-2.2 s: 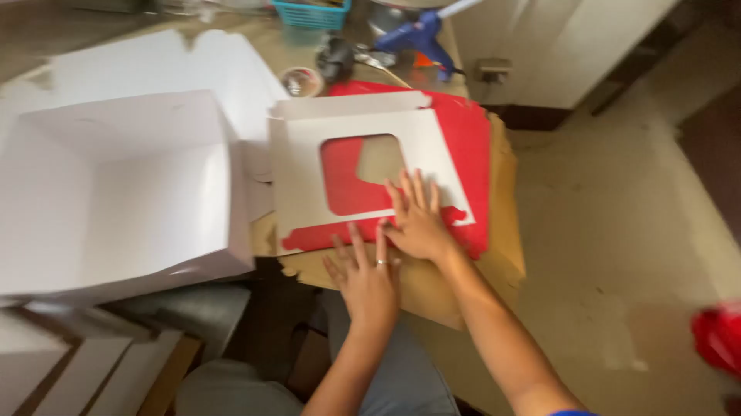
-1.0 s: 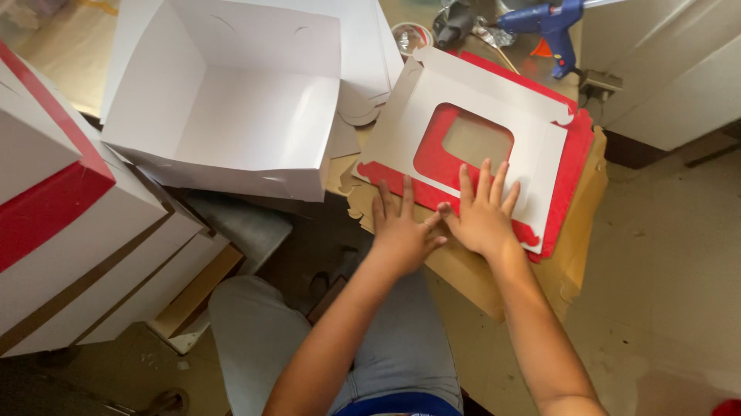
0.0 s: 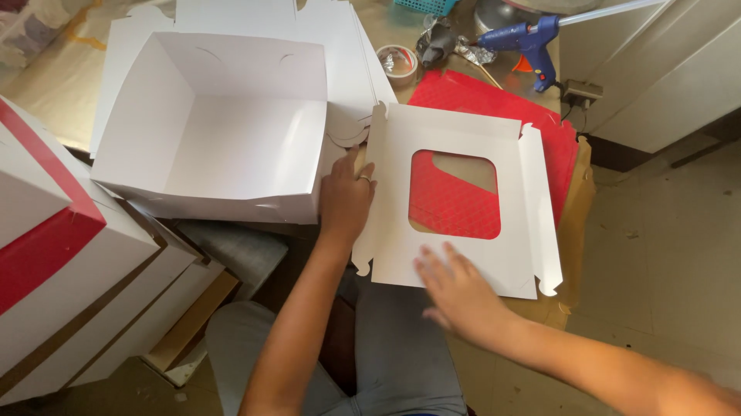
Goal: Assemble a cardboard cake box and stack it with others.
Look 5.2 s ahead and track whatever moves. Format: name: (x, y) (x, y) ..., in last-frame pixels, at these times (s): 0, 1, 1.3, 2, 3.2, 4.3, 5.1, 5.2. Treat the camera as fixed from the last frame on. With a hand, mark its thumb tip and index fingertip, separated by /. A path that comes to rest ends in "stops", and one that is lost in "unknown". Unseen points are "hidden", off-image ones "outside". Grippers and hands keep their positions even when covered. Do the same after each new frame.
red and white cake box lid with window: (455, 196) (452, 189) (446, 180) (445, 169) (449, 172) (455, 158) (448, 154) (447, 155)
left hand: (372, 184)/(370, 166) (405, 250)/(402, 248) (406, 236)/(402, 228) (444, 266)/(437, 219) (362, 253)/(368, 239) (415, 264)/(407, 223) stops
right hand: (428, 318)/(420, 260) (429, 262)/(453, 257) (454, 243)/(473, 237) (446, 215)/(452, 177) (426, 269)/(456, 254) (452, 273)/(441, 230) (504, 263)/(519, 260) (505, 260)/(518, 245)

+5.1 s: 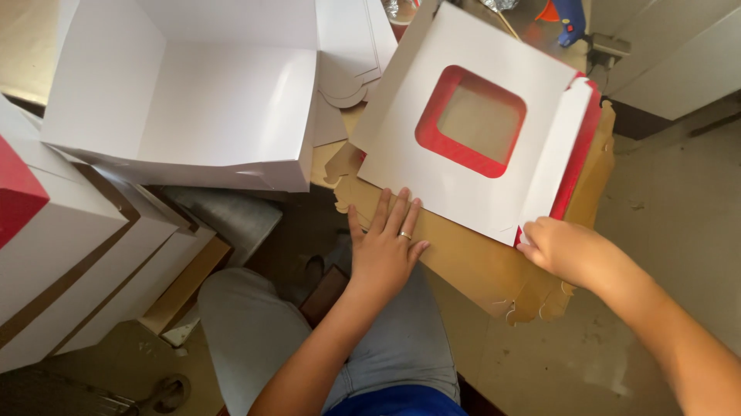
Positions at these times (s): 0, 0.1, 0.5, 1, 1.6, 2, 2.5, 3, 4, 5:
red and white cake box lid with window: (471, 122) (470, 124) (466, 121) (464, 125) (454, 147) (455, 147) (482, 207) (476, 206) (476, 206) (458, 202)
left hand: (425, 242)/(415, 199) (425, 242)/(415, 200) (425, 243)/(415, 200) (425, 245)/(411, 202) (462, 266)/(466, 229) (461, 262)/(464, 230) (461, 320)/(476, 286) (445, 288)/(449, 250) (402, 235)/(401, 197) (318, 180)/(332, 173)
right hand: (522, 246)/(538, 243) (524, 243)/(540, 227) (532, 231)/(536, 214) (524, 213)/(532, 176) (569, 150)/(584, 138) (554, 181)/(568, 164) (515, 122)/(537, 97) (466, 99)/(496, 84) (457, 103)/(485, 78) (365, 229)/(361, 200)

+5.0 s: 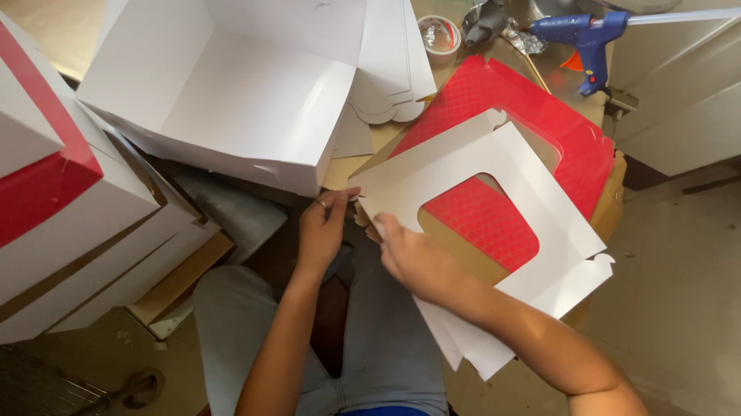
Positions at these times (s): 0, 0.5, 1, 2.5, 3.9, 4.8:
red and white cake box lid with window: (478, 233) (479, 234) (484, 202) (533, 194) (527, 229) (528, 227)
left hand: (343, 195)/(356, 190) (374, 199)/(367, 174) (374, 218)/(379, 187) (420, 273)/(423, 268) (461, 288)/(468, 276) (439, 265)/(443, 248)
right hand: (383, 249)/(382, 220) (403, 229)/(384, 215) (453, 253)/(433, 238) outside (509, 286)/(521, 285) (489, 272)/(506, 277)

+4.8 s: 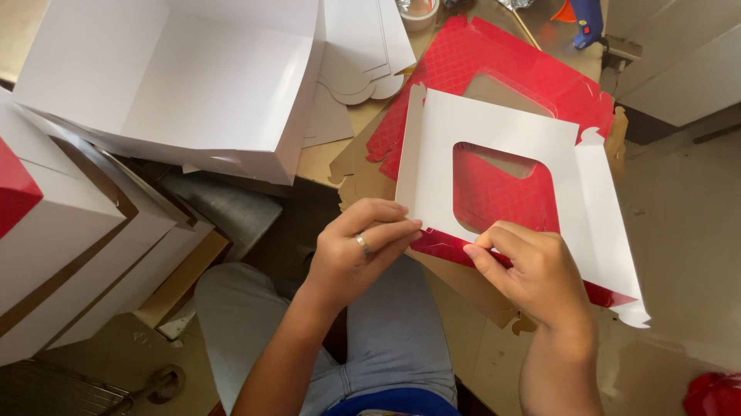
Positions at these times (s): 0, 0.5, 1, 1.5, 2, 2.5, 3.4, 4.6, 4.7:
red and white cake box lid with window: (506, 196) (504, 195) (501, 186) (505, 187) (491, 192) (479, 183) (479, 191) (499, 203) (499, 204)
left hand: (416, 241)/(417, 223) (421, 245)/(419, 228) (423, 246)/(422, 232) (418, 271)/(434, 259) (426, 287)/(442, 256) (401, 271)/(412, 263) (417, 275)/(391, 192) (386, 253)/(390, 224) (387, 254)/(391, 225)
right hand: (470, 245)/(487, 249) (468, 245)/(484, 251) (450, 265)/(451, 245) (454, 272)/(451, 252) (434, 278)/(433, 262) (434, 272)/(429, 258) (424, 266)/(426, 257) (409, 257)/(415, 257) (408, 258)/(415, 258)

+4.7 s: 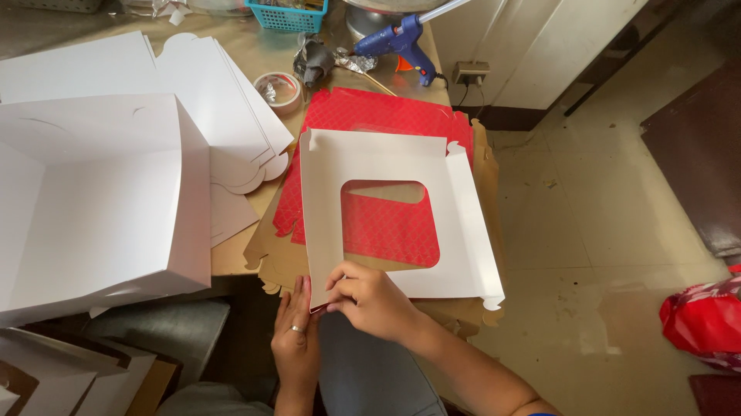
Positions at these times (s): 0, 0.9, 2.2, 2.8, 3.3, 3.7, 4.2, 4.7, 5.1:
red and white cake box lid with window: (390, 223) (388, 218) (351, 216) (347, 196) (337, 187) (338, 187) (334, 187) (337, 188) (335, 182)
left hand: (317, 308)/(308, 281) (303, 301)/(301, 279) (305, 298)/(298, 280) (382, 278)/(369, 272) (397, 263)/(389, 257) (398, 262)/(381, 238) (389, 255)/(377, 236) (388, 260)/(368, 220) (381, 259)/(367, 224)
right hand: (331, 305)/(336, 302) (334, 295)/(326, 295) (365, 307)/(357, 272) (425, 298)/(425, 283) (412, 281)/(413, 273) (413, 274)/(417, 270) (409, 277)/(416, 266) (410, 275)/(410, 269) (400, 273)/(398, 266)

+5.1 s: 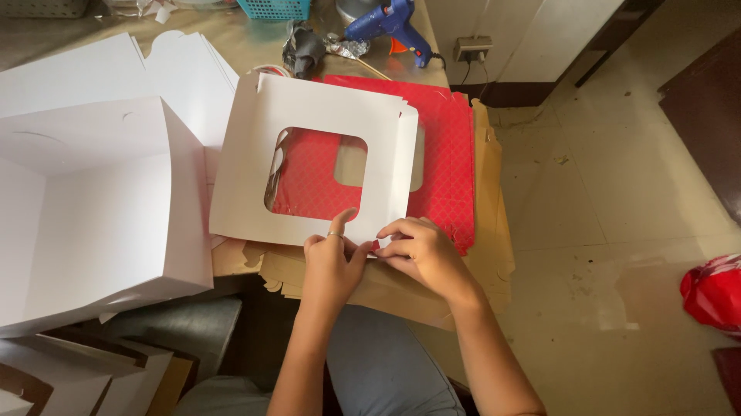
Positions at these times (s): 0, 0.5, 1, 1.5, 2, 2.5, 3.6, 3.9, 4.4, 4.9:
red and white cake box lid with window: (316, 171) (311, 171) (318, 163) (320, 166) (327, 176) (333, 190) (341, 178) (336, 172) (304, 166) (316, 169)
left hand: (368, 246)/(353, 211) (365, 245)/(360, 219) (336, 241)/(339, 240) (339, 249)/(341, 245) (356, 269)/(357, 265) (343, 289)/(353, 286) (275, 271)/(287, 245) (405, 254)/(407, 224) (308, 258)/(309, 233) (376, 262)/(380, 253)
right hand: (385, 259)/(383, 252) (378, 253)/(374, 237) (365, 253)/(371, 234) (370, 252)/(373, 240) (486, 177)/(466, 180) (479, 172)/(461, 168) (475, 185)/(476, 177) (460, 187)/(449, 178) (426, 219)/(404, 206) (408, 230)/(392, 226)

